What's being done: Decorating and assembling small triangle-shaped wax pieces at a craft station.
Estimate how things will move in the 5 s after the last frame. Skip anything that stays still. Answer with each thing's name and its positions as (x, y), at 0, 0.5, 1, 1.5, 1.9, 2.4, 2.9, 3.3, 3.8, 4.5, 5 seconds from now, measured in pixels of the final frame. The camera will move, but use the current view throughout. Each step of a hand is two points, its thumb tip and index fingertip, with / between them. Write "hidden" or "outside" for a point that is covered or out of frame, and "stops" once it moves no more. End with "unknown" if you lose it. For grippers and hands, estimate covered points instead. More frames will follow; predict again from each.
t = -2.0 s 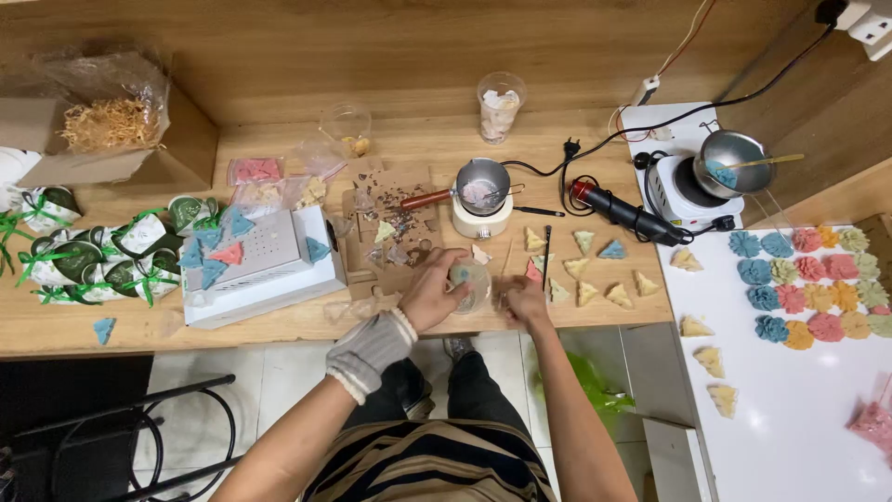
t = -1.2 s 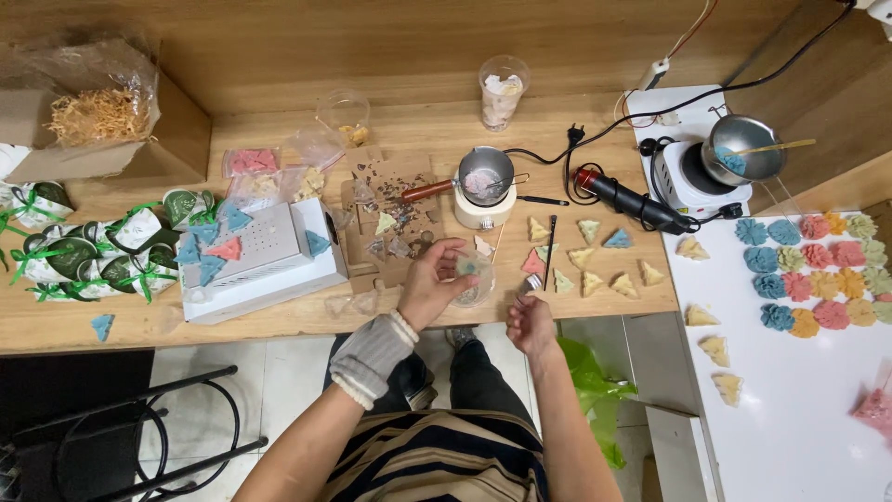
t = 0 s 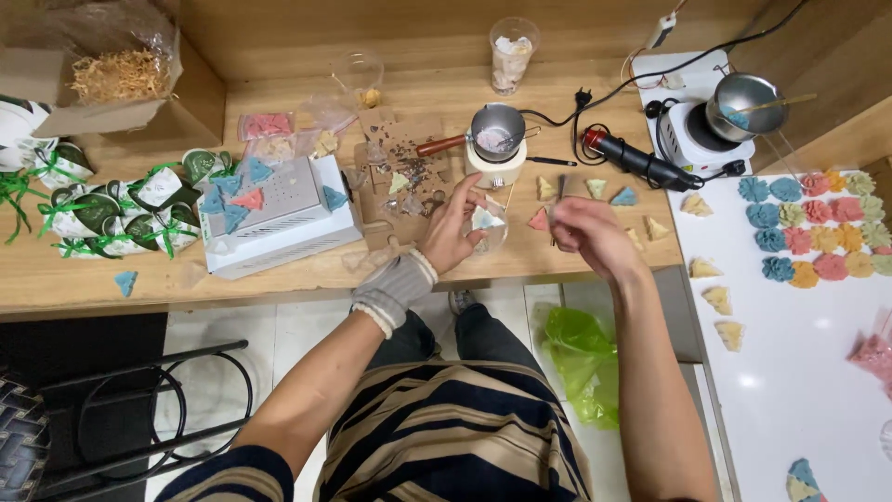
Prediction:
pale green wax triangle: (485, 219) (480, 211) (486, 210) (479, 209) (479, 211) (485, 212) (469, 208) (512, 201) (510, 203) (489, 186) (509, 176)
clear plastic triangle mold: (485, 220) (480, 212) (487, 212) (480, 211) (479, 213) (485, 213) (469, 208) (511, 201) (508, 203) (486, 187) (479, 195)
striped metal scraper tool: (553, 219) (512, 211) (544, 199) (549, 204) (512, 207) (555, 204) (516, 210) stops
left hand: (483, 234)/(478, 172) (487, 228)/(478, 167) (488, 228)/(479, 166) (484, 228)/(472, 169) (485, 227)/(466, 159) (491, 226)/(469, 163) (446, 200)/(474, 205) (506, 194)/(514, 196) (508, 195)/(511, 199) (489, 195)/(499, 178) (463, 192)/(481, 180)
right hand: (560, 212)/(559, 223) (540, 215)/(544, 228) (565, 211)/(558, 222) (560, 215)/(549, 223) (541, 211)/(542, 226) (576, 216)/(570, 229) (533, 254)/(545, 252) (528, 201)/(523, 192) (527, 194)/(526, 186) (502, 197)/(509, 194) (531, 179)/(529, 176)

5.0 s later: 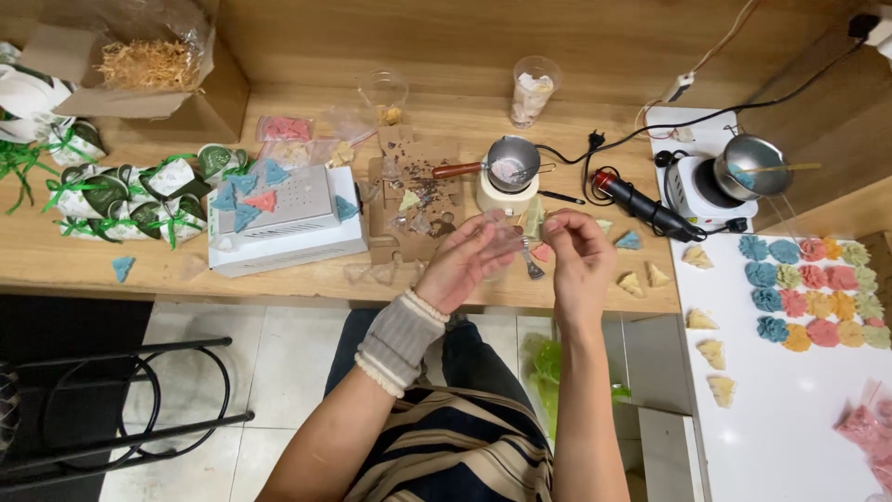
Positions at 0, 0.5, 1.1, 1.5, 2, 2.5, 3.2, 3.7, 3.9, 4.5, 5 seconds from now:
pale green wax triangle: (532, 219) (517, 247) (502, 248) (516, 252) (496, 230) (474, 232) (491, 235) stops
clear plastic triangle mold: (500, 233) (400, 254) (340, 271) (324, 270) (328, 262) stops
striped metal scraper tool: (531, 261) (531, 261) (531, 261) (531, 261) hidden hidden (536, 252) (552, 263) (560, 266) (543, 238) (543, 239)
left hand: (485, 227)/(503, 218) (389, 247)/(394, 244) (331, 269)/(329, 267) (326, 274)/(309, 271) (492, 265)/(485, 209) (481, 257)/(474, 215) (492, 250)/(491, 218) (492, 252)/(493, 215) (495, 255)/(498, 210) (496, 246)/(502, 213) (492, 252)/(495, 215)
right hand: (553, 224)/(552, 221) (534, 248)/(530, 244) (517, 249)/(514, 244) (533, 256)/(530, 251) (504, 231)/(508, 227) (506, 245)/(505, 234) (533, 268)/(554, 270) (558, 258)/(567, 259) (563, 257)/(574, 254) (557, 226)/(557, 230) (558, 228)/(558, 231)

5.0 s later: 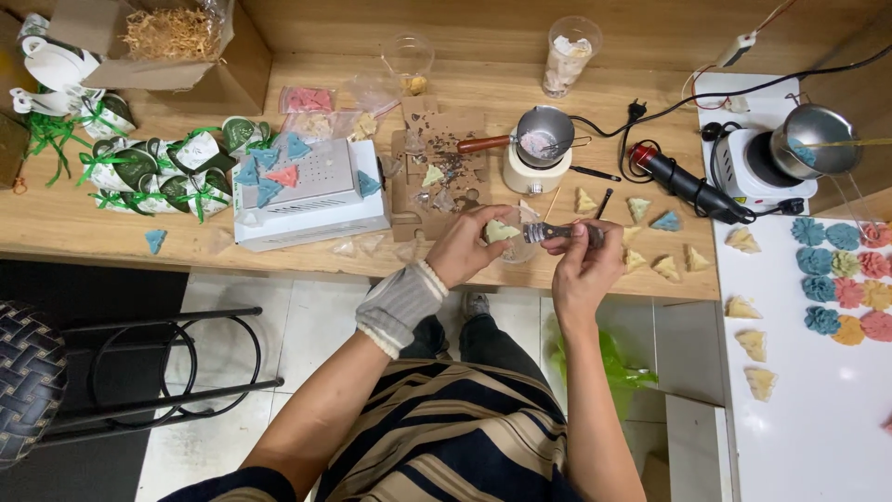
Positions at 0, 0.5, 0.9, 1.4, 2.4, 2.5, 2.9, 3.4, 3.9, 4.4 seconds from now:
striped metal scraper tool: (562, 234) (565, 231) (562, 230) (561, 232) (552, 231) (547, 232) (543, 241) (537, 240) (543, 247) (552, 240)
left hand: (507, 247)/(510, 207) (507, 243)/(513, 205) (501, 244)/(524, 205) (491, 242)/(524, 207) (523, 247)/(525, 213) (525, 248)/(522, 209) (521, 246)/(498, 208) (507, 239)/(501, 212) (501, 252)/(504, 208) (502, 253)/(510, 217)
right hand: (578, 222)/(578, 226) (581, 218)/(581, 223) (579, 218)/(580, 224) (579, 219)/(578, 220) (566, 225)/(554, 221) (560, 227)/(550, 224) (557, 237)/(545, 232) (549, 242)/(540, 235) (556, 242)/(559, 234) (559, 240)/(558, 234)

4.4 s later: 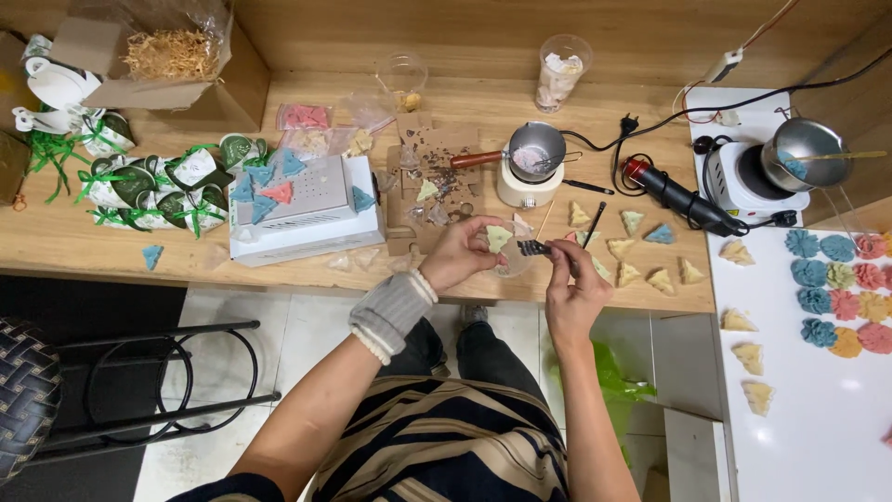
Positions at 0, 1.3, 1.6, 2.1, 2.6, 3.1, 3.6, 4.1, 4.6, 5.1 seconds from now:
pale green wax triangle: (498, 238) (505, 240) (508, 241) (505, 239) (505, 245) (506, 240) (504, 243) (503, 241) (500, 257) (503, 254)
left hand: (500, 262)/(508, 227) (508, 263)/(515, 228) (508, 267)/(516, 232) (508, 262)/(517, 229) (499, 255)/(520, 226) (505, 242)/(515, 234) (496, 240)/(504, 233) (496, 234)/(501, 225) (499, 245)/(511, 246) (505, 243)/(515, 248)
right hand: (556, 249)/(554, 244) (563, 252)/(562, 246) (562, 245)/(562, 239) (556, 245)/(556, 240) (576, 242)/(575, 240) (562, 242)/(561, 238) (563, 251)/(562, 249) (564, 253)/(563, 250) (555, 258)/(550, 249) (556, 257)/(551, 250)

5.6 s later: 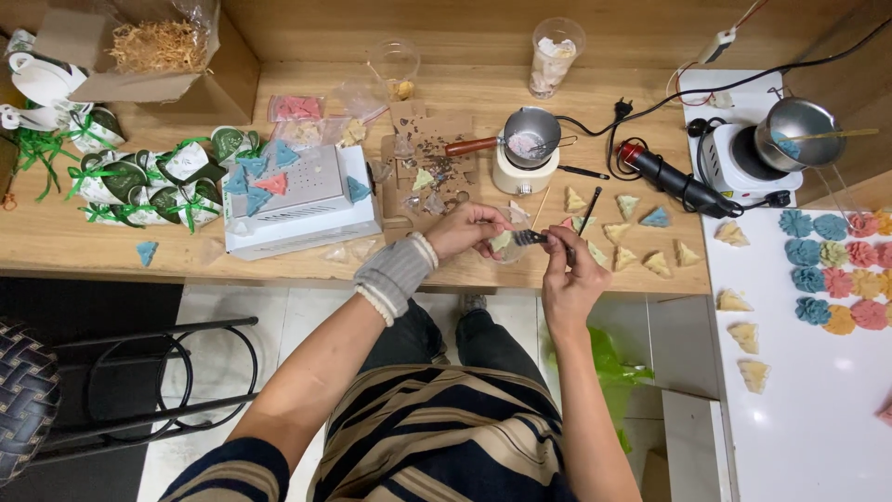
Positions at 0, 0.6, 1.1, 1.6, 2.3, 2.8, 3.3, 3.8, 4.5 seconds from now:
pale green wax triangle: (500, 241) (494, 244) (491, 233) (501, 232) (498, 223) (498, 231) stops
left hand: (503, 227)/(511, 231) (500, 239)/(514, 224) (500, 243)/(513, 213) (498, 242)/(513, 201) (504, 230)/(510, 201) (499, 237)/(506, 214) (488, 236)/(497, 211) (485, 237)/(493, 216) (489, 234)/(484, 217)
right hand: (556, 234)/(554, 227) (546, 233)/(543, 227) (563, 228)/(562, 223) (545, 219)/(544, 213) (555, 217)/(556, 208) (539, 224)/(541, 218) (549, 228)/(549, 221) (561, 233)/(562, 227) (567, 242)/(563, 240)

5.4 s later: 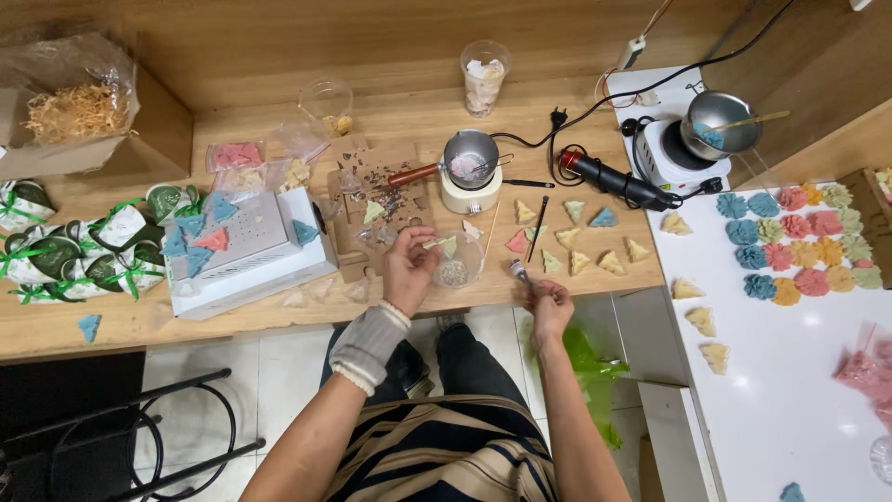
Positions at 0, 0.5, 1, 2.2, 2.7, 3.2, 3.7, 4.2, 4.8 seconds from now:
striped metal scraper tool: (524, 279) (496, 271) stops
thin black paintbrush: (537, 229) (537, 229) (535, 233) (524, 242) (513, 239) (514, 255) (510, 244) (509, 253) (500, 265)
left hand: (441, 252)/(433, 234) (436, 239)/(427, 225) (445, 234)/(443, 227) (446, 252)/(452, 236) (443, 254)/(451, 240) (440, 243)/(441, 234) (442, 254)/(445, 242) (443, 254)/(444, 244) (436, 236)/(442, 237)
right hand: (539, 282)/(539, 279) (533, 236)/(537, 236) (540, 226)/(547, 223) (496, 237)/(499, 229) (487, 241)/(488, 238) (488, 256)/(486, 254) (481, 246)/(475, 242) (492, 249)/(481, 246) (483, 254)/(482, 249)

